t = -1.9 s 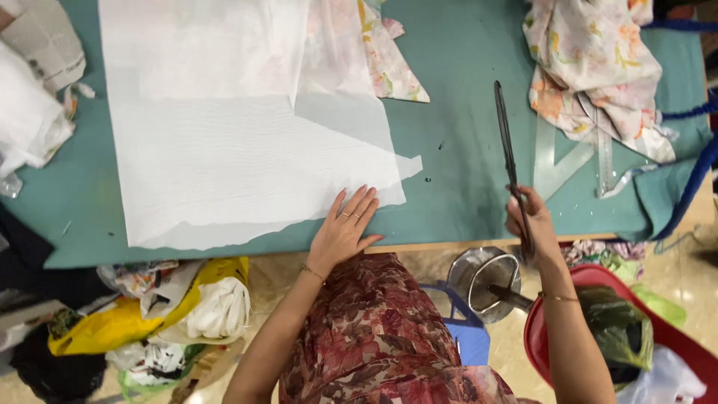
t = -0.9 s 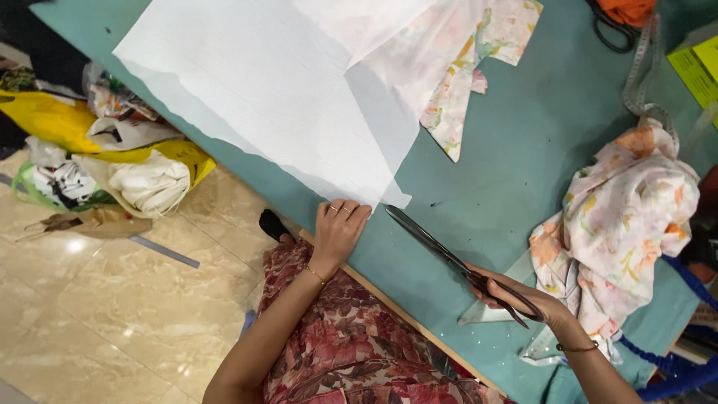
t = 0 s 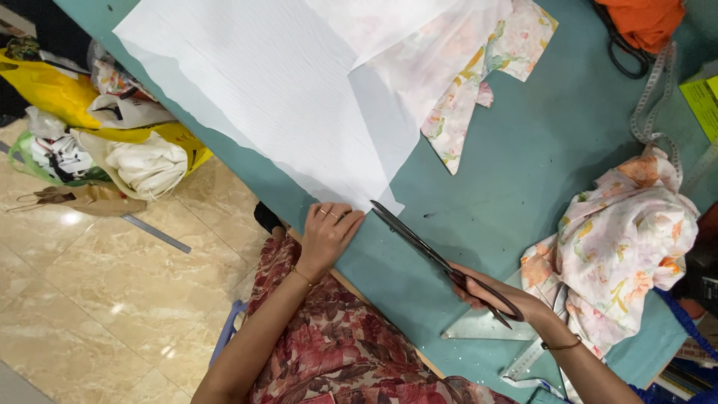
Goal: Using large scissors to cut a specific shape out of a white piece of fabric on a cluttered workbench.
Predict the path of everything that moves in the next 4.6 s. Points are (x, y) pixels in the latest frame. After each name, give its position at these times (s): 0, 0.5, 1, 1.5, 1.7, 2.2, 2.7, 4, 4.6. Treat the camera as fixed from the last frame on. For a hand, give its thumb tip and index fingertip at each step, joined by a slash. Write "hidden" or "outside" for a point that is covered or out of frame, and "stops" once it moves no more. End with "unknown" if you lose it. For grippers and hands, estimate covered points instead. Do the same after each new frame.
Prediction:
large black scissors: (447, 266) (427, 249) (430, 251) (413, 233) (414, 234) (415, 236) (411, 228) (389, 203) (382, 197)
left hand: (360, 219)/(358, 212) (363, 219)/(362, 215) (364, 218)/(362, 215) (366, 221)/(364, 216) (365, 223)/(364, 217) (367, 223)/(365, 217) (370, 223)/(368, 218) (375, 228)/(374, 225) (333, 193)/(315, 166)
right hand: (468, 283)/(445, 265) (441, 273)/(429, 250) (446, 267)/(429, 256) (430, 248)/(407, 245) (428, 247)/(405, 246) (426, 250)/(409, 248) (424, 241)/(404, 239) (401, 214)/(384, 219) (391, 206)/(376, 211)

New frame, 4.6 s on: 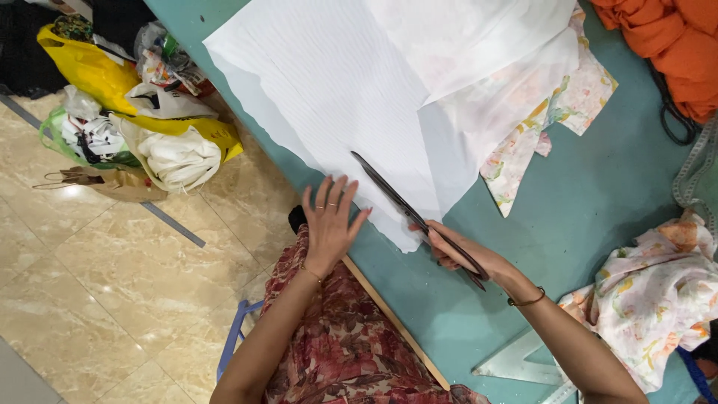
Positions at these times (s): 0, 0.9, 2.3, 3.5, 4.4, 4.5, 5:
large black scissors: (418, 220) (406, 205) (391, 181) (378, 156) (352, 127) (350, 123) (348, 119)
left hand: (369, 211)/(354, 183) (368, 210)/(359, 188) (345, 166)/(327, 137) (353, 172)/(325, 138) (355, 173)/(327, 138) (355, 172)/(328, 136) (326, 137)/(298, 103)
right hand: (429, 230)/(409, 233) (416, 216)/(400, 220) (399, 189)/(388, 201) (385, 165)/(377, 179) (359, 131)/(351, 154) (356, 128)/(350, 151) (352, 121)/(348, 145)

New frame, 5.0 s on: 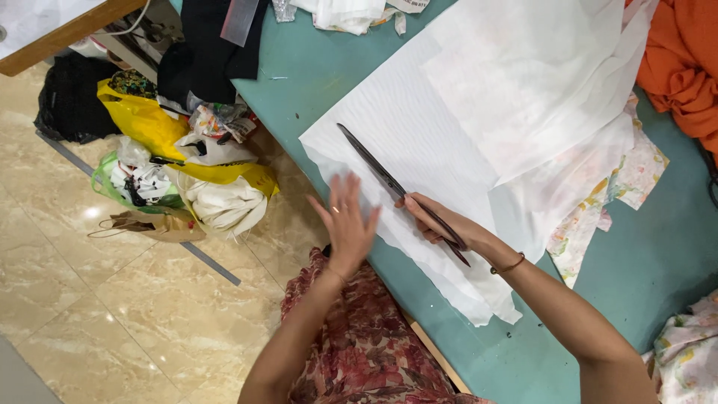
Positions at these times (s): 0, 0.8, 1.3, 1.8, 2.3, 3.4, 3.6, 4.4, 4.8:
large black scissors: (402, 193) (396, 180) (391, 174) (421, 197) (495, 279) (527, 357) (556, 362) outside outside
ragged white fabric offcut: hidden (396, 222) (396, 222) (401, 225) (412, 262) (440, 307) (524, 369) outside outside
left hand: (377, 205)/(355, 175) (353, 153)/(318, 124) (355, 154)/(320, 124) (346, 145)/(319, 121) (407, 281)/(407, 273) (434, 315)/(435, 305) (521, 369)/(518, 349) (458, 340)/(462, 315) (428, 363)/(451, 335)
right hand: (408, 197)/(398, 214) (398, 182)/(392, 201) (394, 179)/(387, 197) (430, 211)/(413, 218) (507, 305)/(476, 291) (546, 386)/(509, 360) (580, 396)/(541, 374) outside outside

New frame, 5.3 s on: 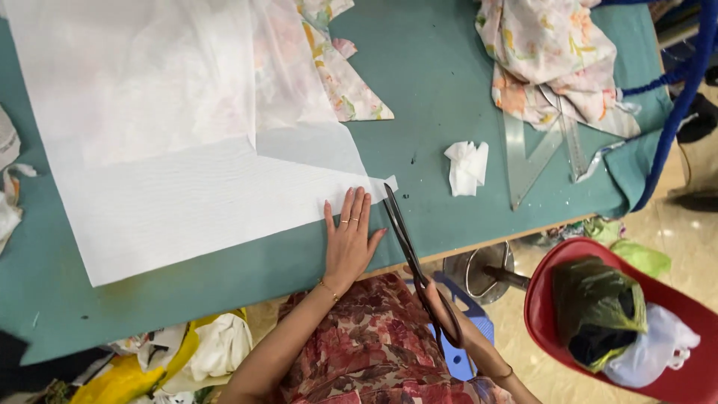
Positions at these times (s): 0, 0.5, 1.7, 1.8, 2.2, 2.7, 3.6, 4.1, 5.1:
large black scissors: (416, 269) (410, 262) (501, 133) (504, 120) (492, 96) (482, 99) (468, 101) (472, 98) (434, 101)
left hand: (387, 231)/(367, 193) (388, 235)/(367, 197) (433, 173)/(400, 147) (437, 167)/(401, 141) (441, 155)/(408, 133) (440, 152)/(408, 130) (441, 149)/(411, 126) (442, 148)/(412, 125) (447, 145)/(417, 123)
right hand: (430, 287)/(412, 281) (411, 275)/(403, 267) (531, 126)/(490, 136) (533, 113)/(494, 124) (521, 99)/(485, 99) (509, 104)/(477, 101) (490, 109)/(462, 102) (490, 105)/(462, 100) (457, 104)/(432, 100)

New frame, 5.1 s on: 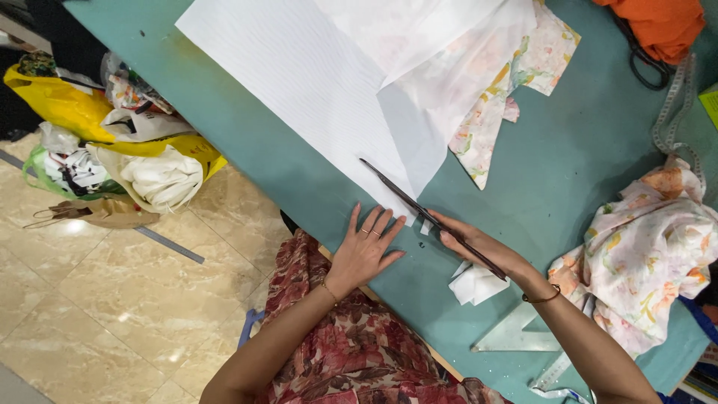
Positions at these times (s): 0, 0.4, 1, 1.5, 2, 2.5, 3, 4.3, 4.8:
large black scissors: (431, 218) (433, 218) (420, 207) (421, 205) (412, 195) (401, 182) (402, 181) (372, 152) (376, 153)
left hand: (404, 254)/(403, 217) (404, 253)/(403, 215) (366, 211)/(353, 171) (369, 210)/(358, 174) (374, 211)/(362, 177) (378, 216)/(365, 179) (375, 218)/(360, 179) (325, 157)/(300, 116) (329, 157)/(303, 116)
right hand: (439, 239)/(432, 215) (438, 235)/(430, 213) (428, 223)/(426, 231) (425, 219)/(431, 228) (414, 207)/(421, 219) (406, 191)/(410, 209) (403, 191)/(414, 207) (374, 163)/(384, 181) (374, 163)/(389, 180)

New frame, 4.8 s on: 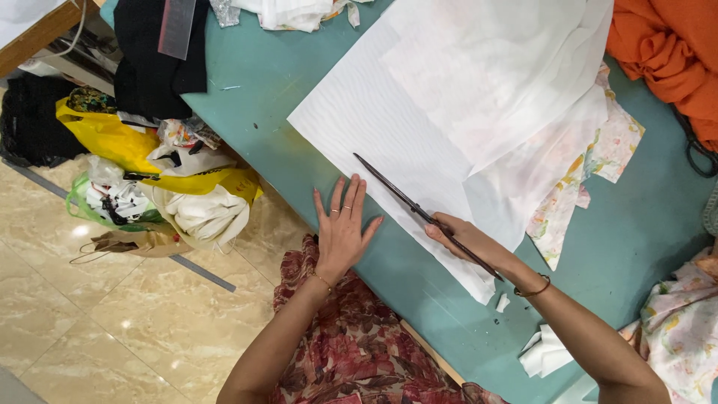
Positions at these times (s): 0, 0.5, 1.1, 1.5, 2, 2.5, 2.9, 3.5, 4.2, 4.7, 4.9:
large black scissors: (426, 217) (413, 201) (408, 196) (399, 183) (395, 177) (386, 169) (384, 166) (383, 167) (480, 256) (538, 315) (559, 336)
narrow white fabric strip: hidden hidden hidden hidden hidden (402, 206) (402, 206) (402, 206) (412, 219) (438, 267) (434, 265)
left hand: (381, 218)/(362, 180) (384, 219)/(364, 181) (373, 206)/(351, 168) (335, 158)/(305, 123) (336, 158)/(305, 121) (338, 159)/(308, 123) (339, 158)/(308, 122) (340, 157)/(310, 122) (349, 162)/(346, 162) (501, 357)/(499, 352) (492, 325)/(490, 302)
right hand: (426, 227)/(437, 242) (415, 212)/(427, 229) (413, 204)/(424, 225) (402, 191)/(414, 213) (397, 183)/(408, 205) (387, 174)/(401, 197) (385, 170)/(397, 195) (379, 171)/(395, 195) (498, 270)/(468, 283) (557, 327)/(521, 329) (583, 357)/(543, 350)

